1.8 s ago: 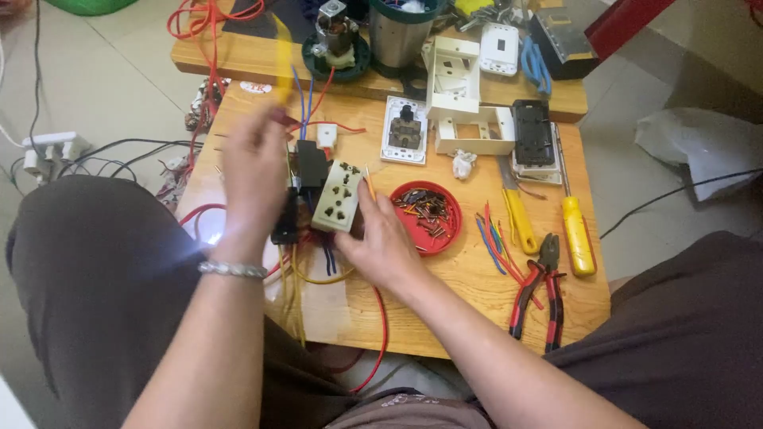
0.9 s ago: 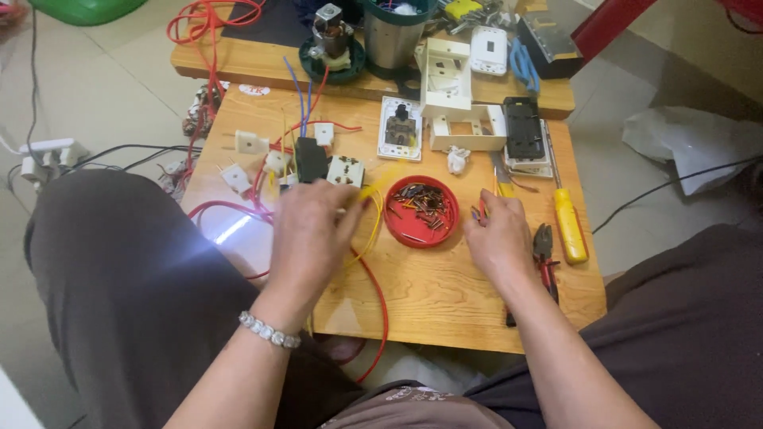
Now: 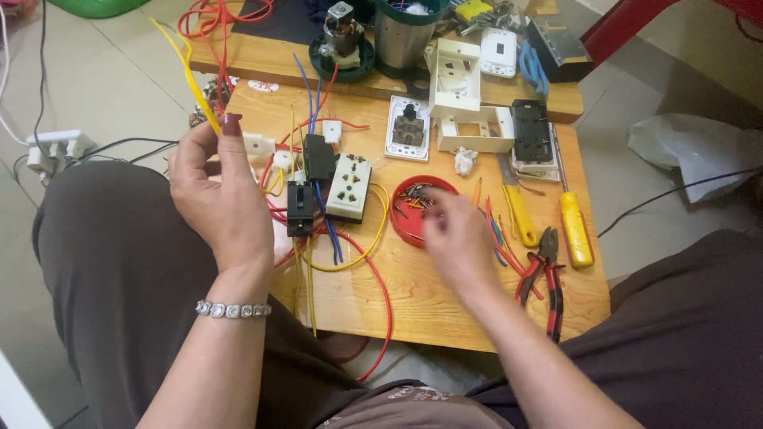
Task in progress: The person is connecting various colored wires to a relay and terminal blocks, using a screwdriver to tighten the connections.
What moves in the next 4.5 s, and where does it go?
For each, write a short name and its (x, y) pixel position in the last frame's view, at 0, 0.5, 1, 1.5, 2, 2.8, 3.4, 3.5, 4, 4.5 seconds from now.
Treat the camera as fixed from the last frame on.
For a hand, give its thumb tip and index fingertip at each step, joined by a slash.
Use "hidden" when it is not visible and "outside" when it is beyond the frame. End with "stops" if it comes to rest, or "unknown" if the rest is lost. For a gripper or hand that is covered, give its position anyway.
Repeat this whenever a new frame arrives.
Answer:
yellow wire with white plug: (205, 105) (175, 105) (258, 101) (414, 183) (439, 227) (423, 241) (417, 249) (415, 248) (410, 243) (412, 250)
cream three-outlet socket strip: (348, 186) (342, 187) (359, 158) (366, 155) stops
black circuit breaker: (300, 207) (288, 213) (311, 180) (318, 184) stops
black relay with blue wires: (318, 157) (318, 157) (299, 139) (322, 141) stops
left hand: (231, 119)/(234, 122) (208, 118)/(216, 121) (269, 141)/(279, 139) (411, 213)/(416, 194) (424, 250)/(437, 235) (402, 179)/(405, 179) (373, 150)/(380, 189) (396, 163)/(386, 195) (381, 191)/(386, 206) (356, 143)/(374, 153)
right hand: (432, 224)/(426, 194) (298, 276)/(276, 238) (323, 238)/(317, 185) (433, 187)/(422, 191) (450, 192)/(450, 191) (428, 211)/(424, 214) (415, 229)/(411, 228) (421, 241)/(415, 237) (418, 238)/(410, 231) (415, 220)/(408, 220)

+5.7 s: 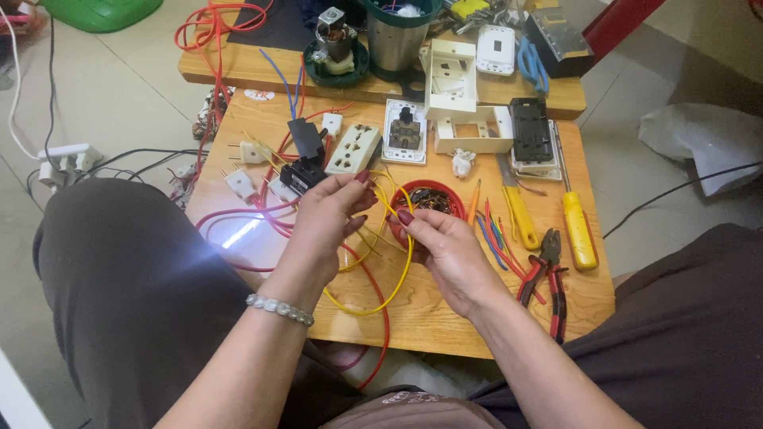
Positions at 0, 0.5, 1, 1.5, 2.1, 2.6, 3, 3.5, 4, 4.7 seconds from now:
yellow wire with white plug: (393, 244) (399, 247) (393, 248) (388, 247) (388, 253) (386, 251) (383, 250) (385, 241) (377, 232) (351, 221)
black socket block with brass terminals: (531, 130) (531, 130) (531, 130) (531, 130) (559, 131) (495, 211) (500, 203) (493, 176) (408, 191) (423, 177)
white rectangular socket base: hidden hidden hidden hidden (548, 132) (478, 210) (482, 203) (488, 198) (495, 191) (495, 191)
left hand: (365, 180)/(370, 181) (349, 168)/(364, 176) (373, 194)/(379, 198) (369, 195)/(379, 197) (378, 208)/(386, 202) (375, 204)/(382, 200) (377, 210)/(384, 205) (384, 203)/(387, 193) (372, 185)/(376, 177) (388, 189)/(386, 182)
right hand: (397, 212)/(392, 214) (410, 204)/(405, 206) (437, 214)/(438, 213) (524, 171)/(584, 139) (547, 160)/(584, 129) (483, 238)/(506, 201) (492, 211)/(503, 198) (522, 163)/(514, 163) (445, 174)/(439, 164) (459, 174)/(451, 178)

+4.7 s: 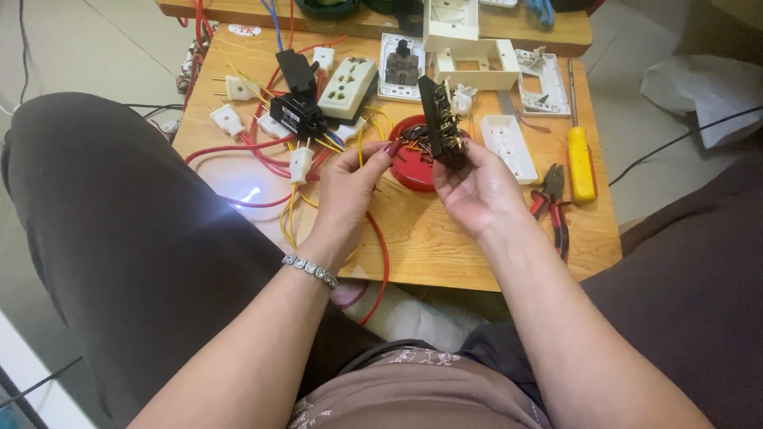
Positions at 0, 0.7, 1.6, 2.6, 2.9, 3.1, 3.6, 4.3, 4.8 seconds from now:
black socket block with brass terminals: (441, 120) (437, 121) (429, 126) (430, 134) (425, 135) (423, 132) (419, 132) stops
left hand: (395, 149)/(392, 143) (404, 154)/(403, 155) (398, 157)/(400, 159) (404, 165)/(411, 146) (403, 166)/(408, 147) (399, 165)/(401, 155) (396, 156)/(400, 150) (399, 159)/(406, 148) (396, 157)/(399, 146)
right hand: (469, 136)/(460, 141) (458, 140)/(453, 145) (450, 143)/(446, 146) (454, 147)/(447, 149) (448, 147)/(444, 148) (445, 140)/(438, 138) (443, 138)/(436, 129) (444, 144)/(434, 145) (441, 148)/(437, 150)

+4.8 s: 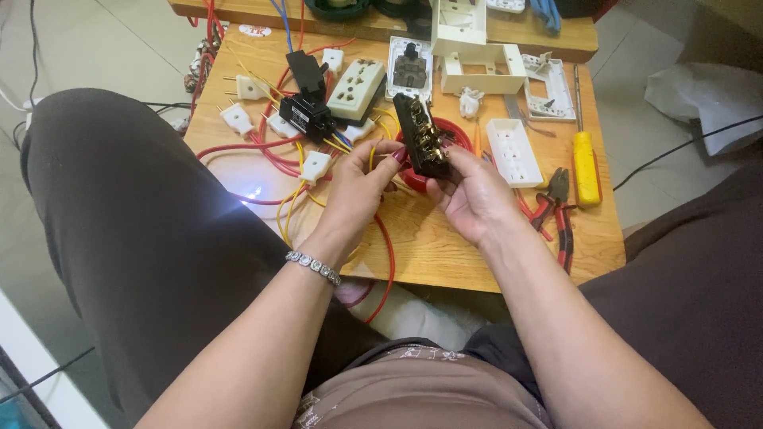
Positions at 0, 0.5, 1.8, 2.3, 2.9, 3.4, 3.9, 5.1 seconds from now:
yellow wire with white plug: (362, 176) (363, 176) (378, 174) (365, 161) (370, 159) (358, 162) (364, 156) (374, 154)
black socket block with brass terminals: (421, 136) (427, 140) (435, 155) (435, 155) (435, 155) (436, 153) (448, 115) (418, 137)
left hand: (400, 157)/(403, 146) (403, 154)/(405, 143) (406, 185)/(416, 184) (400, 163)/(408, 148) (404, 162)/(408, 147) (383, 165)/(388, 149) (398, 145)/(405, 132) (406, 151)/(408, 141)
right hand: (446, 147)/(441, 149) (451, 151)/(445, 155) (441, 171)/(433, 176) (477, 146)/(475, 160) (438, 159)/(432, 180) (423, 186)/(461, 155) (476, 119)/(451, 140) (460, 133)/(429, 163)

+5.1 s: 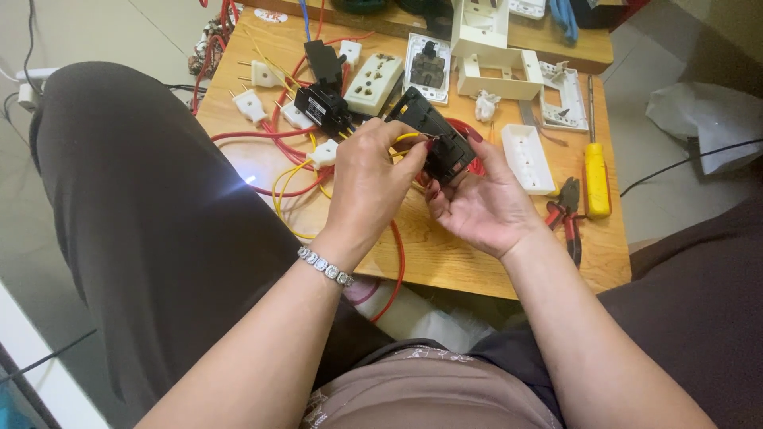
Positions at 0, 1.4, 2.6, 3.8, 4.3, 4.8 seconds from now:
yellow wire with white plug: (387, 149) (363, 152) (353, 158) stops
small orange screwdriver: hidden hidden (480, 142) (432, 161) (444, 159) (434, 160)
black socket block with brass terminals: (432, 135) (415, 121) (389, 118) (399, 112) (398, 114) (397, 118)
left hand: (420, 148)/(422, 138) (396, 137)/(398, 133) (383, 149)/(374, 123) (381, 146)/(383, 119) (381, 149)/(381, 122) (382, 150)/(382, 125)
right hand: (474, 134)/(439, 162) (404, 168)/(434, 130) (482, 166)/(484, 149) (437, 167)/(450, 184) (453, 172)/(449, 154) (464, 172)/(451, 190)

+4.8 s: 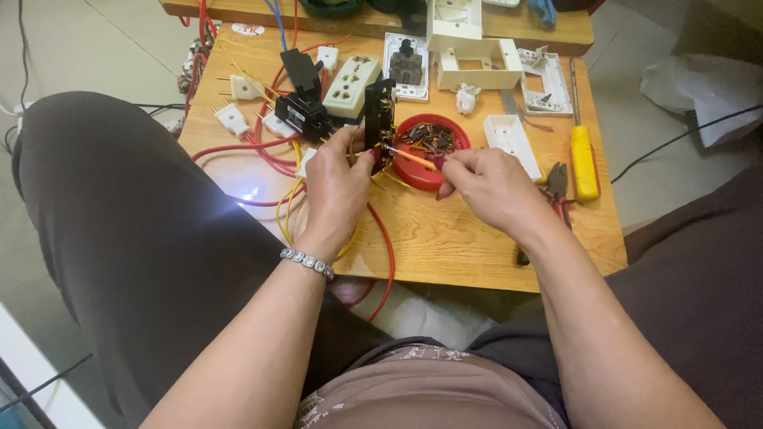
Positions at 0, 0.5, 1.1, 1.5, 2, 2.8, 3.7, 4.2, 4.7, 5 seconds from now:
small orange screwdriver: (420, 161) (419, 164) (417, 162) (424, 165) (449, 130) (437, 132) (436, 137) (432, 136) (417, 136) (415, 134)
black socket block with brass terminals: (380, 123) (379, 127) (377, 128) (377, 125) (390, 128) (395, 134) (391, 139) (387, 139) (377, 135) (380, 131)
left hand: (369, 155)/(367, 130) (368, 159)/(365, 135) (370, 158)/(365, 132) (368, 156)/(364, 128) (379, 159)/(377, 127) (386, 164)/(385, 139) (389, 171)/(386, 157) (388, 171)/(385, 158) (382, 159)/(376, 150) (386, 161)/(379, 150)
right hand: (451, 171)/(440, 190) (443, 178)/(432, 172) (430, 169)/(423, 161) (436, 181)/(423, 161) (429, 150)/(426, 132) (415, 150)/(416, 150) (410, 159)/(414, 158) (414, 159)/(416, 161) (409, 155)/(407, 151) (412, 152)/(410, 149)

